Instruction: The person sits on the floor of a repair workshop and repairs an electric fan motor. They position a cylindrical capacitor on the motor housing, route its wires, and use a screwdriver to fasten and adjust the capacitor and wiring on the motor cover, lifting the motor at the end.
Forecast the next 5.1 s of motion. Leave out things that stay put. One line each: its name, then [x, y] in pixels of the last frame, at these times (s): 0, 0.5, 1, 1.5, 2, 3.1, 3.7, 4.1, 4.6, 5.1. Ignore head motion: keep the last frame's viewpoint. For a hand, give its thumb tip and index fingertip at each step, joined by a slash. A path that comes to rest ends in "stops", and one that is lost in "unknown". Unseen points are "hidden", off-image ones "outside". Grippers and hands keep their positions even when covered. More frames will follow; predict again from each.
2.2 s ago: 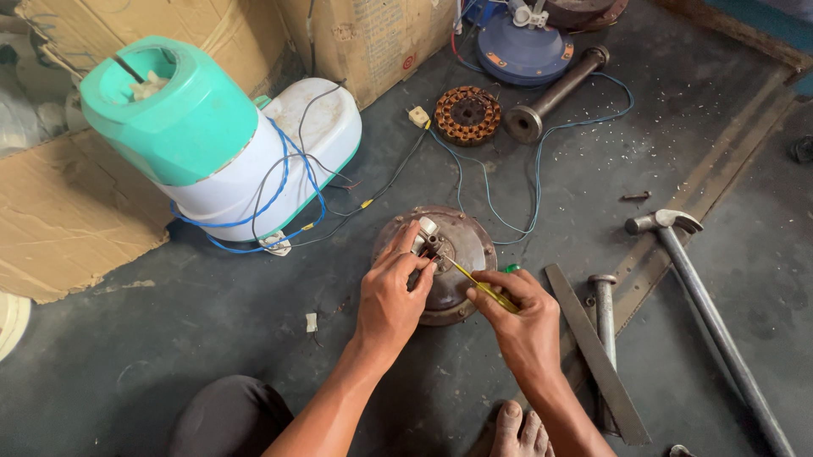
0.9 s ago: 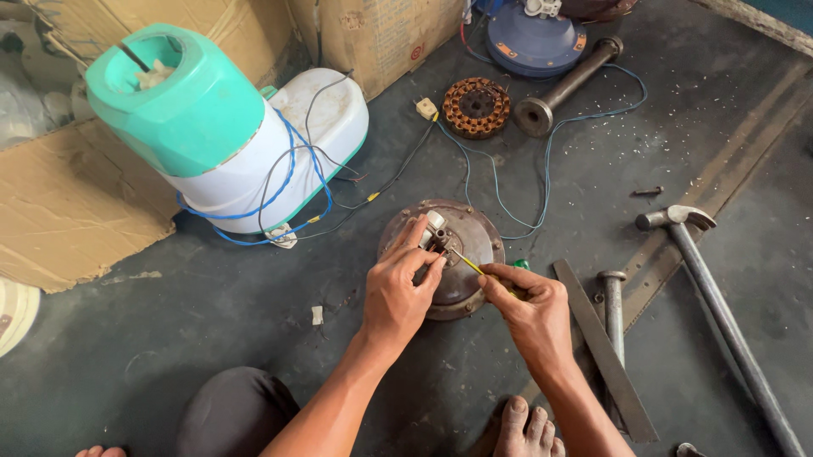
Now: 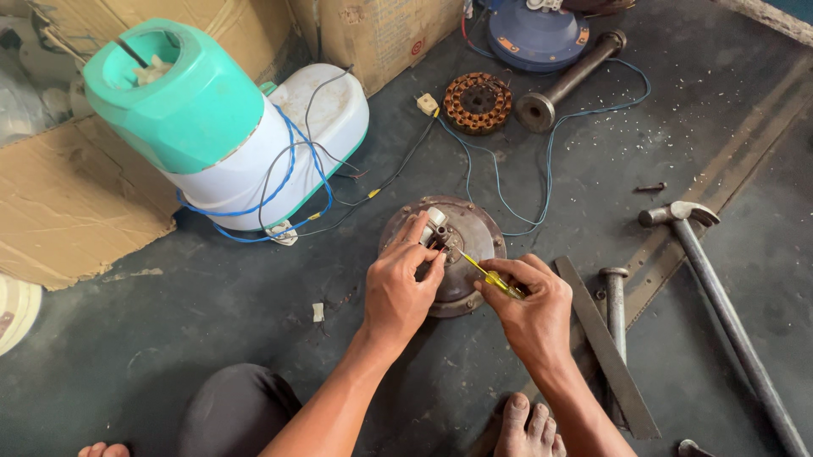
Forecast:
small yellow screwdriver: [493, 278] [493, 277] [490, 276] [484, 271] [482, 270] [486, 275] [485, 275] [473, 265] [473, 265] [478, 271]
left hand: [441, 256]/[431, 259] [440, 255]/[432, 253] [439, 254]/[431, 252] [441, 253]/[435, 245] [442, 252]/[436, 244] [442, 252]/[434, 246] [432, 241]/[427, 238] [401, 224]/[404, 228] [442, 253]/[427, 235] [440, 257]/[429, 253]
right hand: [479, 285]/[486, 262] [481, 283]/[487, 262] [478, 281]/[487, 262] [483, 271]/[482, 263] [482, 267]/[486, 264] [476, 278]/[484, 262] [479, 276]/[486, 262] [481, 269]/[484, 259] [476, 269]/[481, 264] [485, 262]/[476, 261]

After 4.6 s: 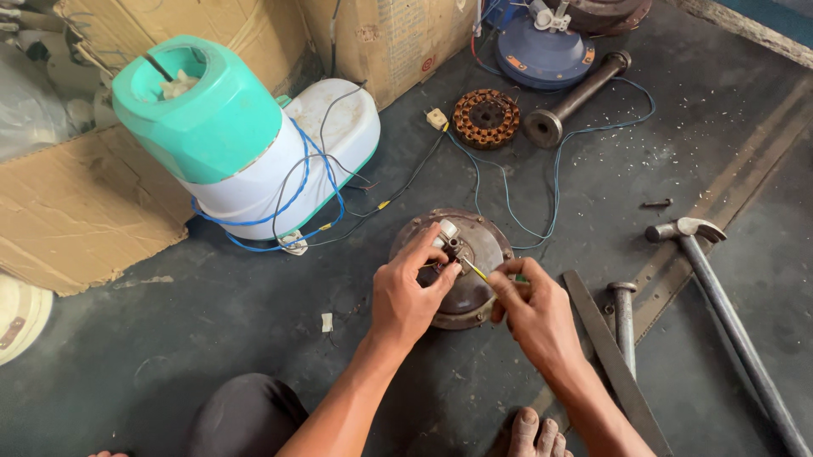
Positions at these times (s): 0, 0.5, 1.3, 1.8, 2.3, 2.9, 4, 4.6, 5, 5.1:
small yellow screwdriver: [485, 278] [491, 284] [488, 282] [489, 297] [510, 300] [496, 299] [497, 307] [496, 311] [505, 314] [514, 292]
white cylindrical capacitor with wires: [443, 234] [442, 234] [437, 241] [431, 258] [434, 262] [436, 260] [434, 260] [433, 256] stops
left hand: [455, 266]/[441, 248] [453, 270]/[443, 265] [412, 253]/[414, 239] [428, 316]/[424, 322] [413, 294]/[407, 293] [432, 294]/[428, 286] [462, 293]/[463, 279] [462, 299]/[473, 282] stops
right hand: [489, 283]/[493, 277] [498, 276]/[488, 274] [499, 281]/[488, 285] [460, 300]/[463, 297] [481, 301]/[489, 300] [471, 298]/[487, 286] [476, 308]/[485, 302] [484, 304]/[489, 288] [487, 292]/[484, 302] [491, 293]/[484, 296]

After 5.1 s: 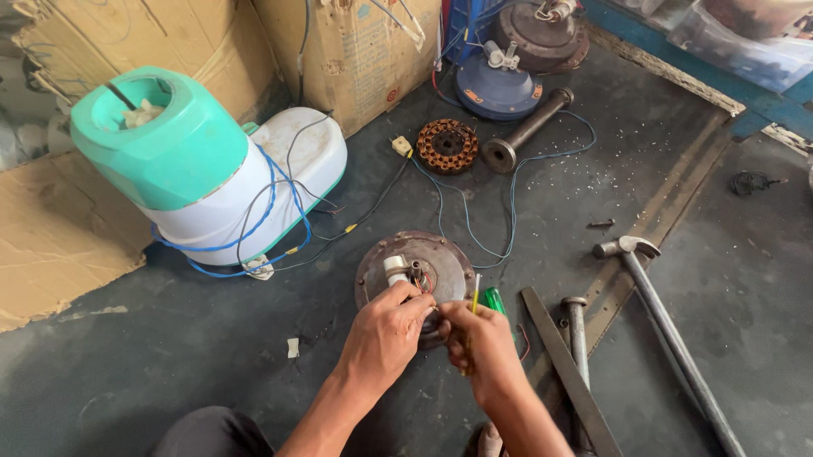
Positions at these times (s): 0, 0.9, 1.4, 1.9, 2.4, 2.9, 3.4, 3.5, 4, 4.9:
small yellow screwdriver: [474, 308] [457, 337] [452, 332] [483, 337] [432, 402] [485, 414] [438, 397] [437, 396] [467, 416] outside
right hand: [453, 309]/[447, 313] [442, 327]/[444, 304] [443, 320]/[446, 306] [444, 336]/[448, 326] [452, 402]/[425, 357] [491, 418]/[472, 375] [459, 401]/[437, 346] [458, 397]/[440, 347] [491, 452]/[477, 421] outside/[461, 455]

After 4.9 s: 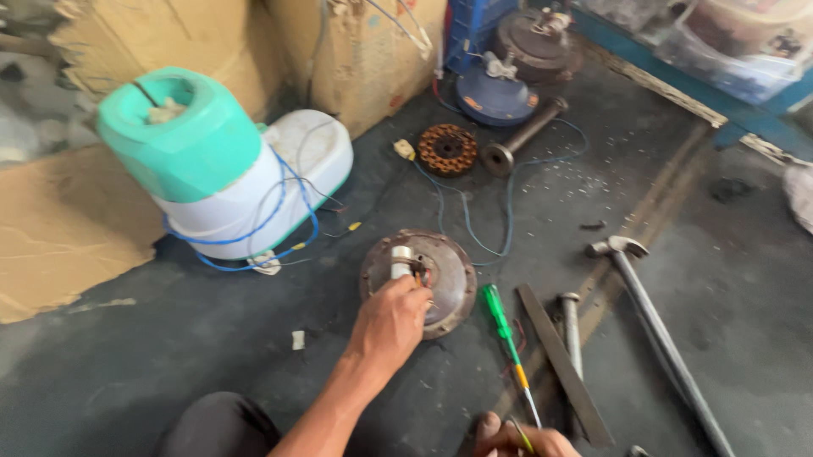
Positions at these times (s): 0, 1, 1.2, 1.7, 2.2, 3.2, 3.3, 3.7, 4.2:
small yellow screwdriver: [525, 439] [462, 453] [462, 435] [462, 382] [463, 316] [466, 323] [469, 297] [442, 321] [463, 304]
right hand: [468, 442]/[461, 439] [471, 456]/[469, 448] [465, 454]/[464, 445] [482, 374]/[471, 360] [444, 314]/[450, 296] [444, 296]/[436, 307] [450, 299]/[449, 312] [438, 309]/[441, 296] [451, 302]/[456, 309]

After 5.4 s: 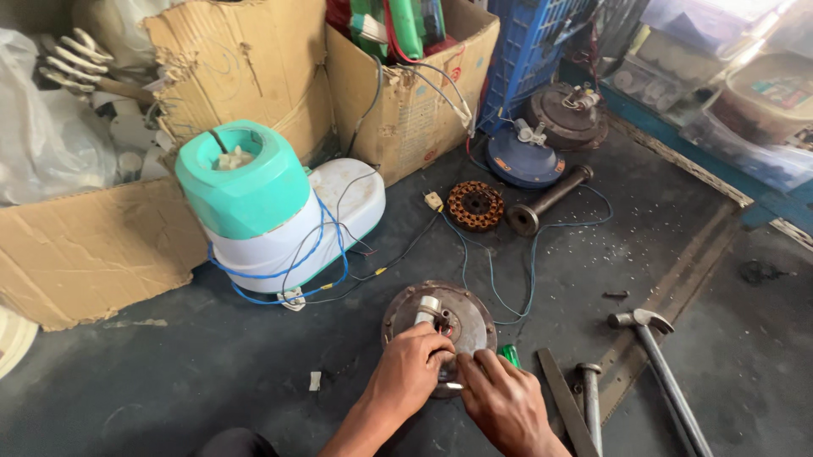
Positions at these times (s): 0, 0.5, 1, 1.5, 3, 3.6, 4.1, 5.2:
small yellow screwdriver: [461, 387] [482, 360] [485, 371] [487, 394] [499, 370] [487, 361] [495, 369] [473, 365]
left hand: [447, 352]/[450, 347] [448, 350]/[451, 346] [453, 350]/[451, 347] [454, 352]/[451, 346] [452, 350]/[451, 345] [450, 349]/[453, 342] [439, 341]/[436, 330] [405, 338]/[402, 331]
right hand: [464, 379]/[463, 355] [465, 355]/[464, 368] [465, 363]/[472, 351] [476, 350]/[472, 364] [464, 356]/[459, 358] [466, 354]/[469, 355] [477, 371]/[475, 341] [454, 369]/[451, 356]

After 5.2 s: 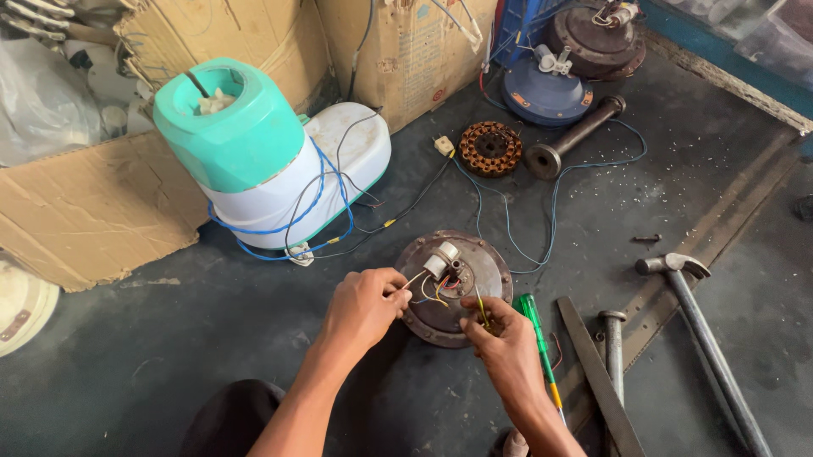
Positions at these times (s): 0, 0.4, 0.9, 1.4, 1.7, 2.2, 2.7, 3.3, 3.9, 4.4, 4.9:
small yellow screwdriver: [484, 319] [455, 345] [519, 323] [495, 329] [501, 331] [519, 317] [508, 338] [496, 343] [506, 347] [503, 313] [495, 344]
left hand: [409, 292]/[407, 285] [417, 303]/[426, 308] [415, 299]/[421, 292] [464, 304]/[465, 293] [466, 307]/[469, 297] stops
right hand: [463, 322]/[460, 309] [436, 311]/[433, 321] [489, 302]/[487, 305] [474, 320]/[480, 313] [483, 313]/[487, 303] [488, 307]/[482, 311] [483, 310]/[483, 318] [479, 327]/[486, 307] [485, 315]/[477, 316] [482, 313]/[479, 310] [482, 328]/[489, 308]

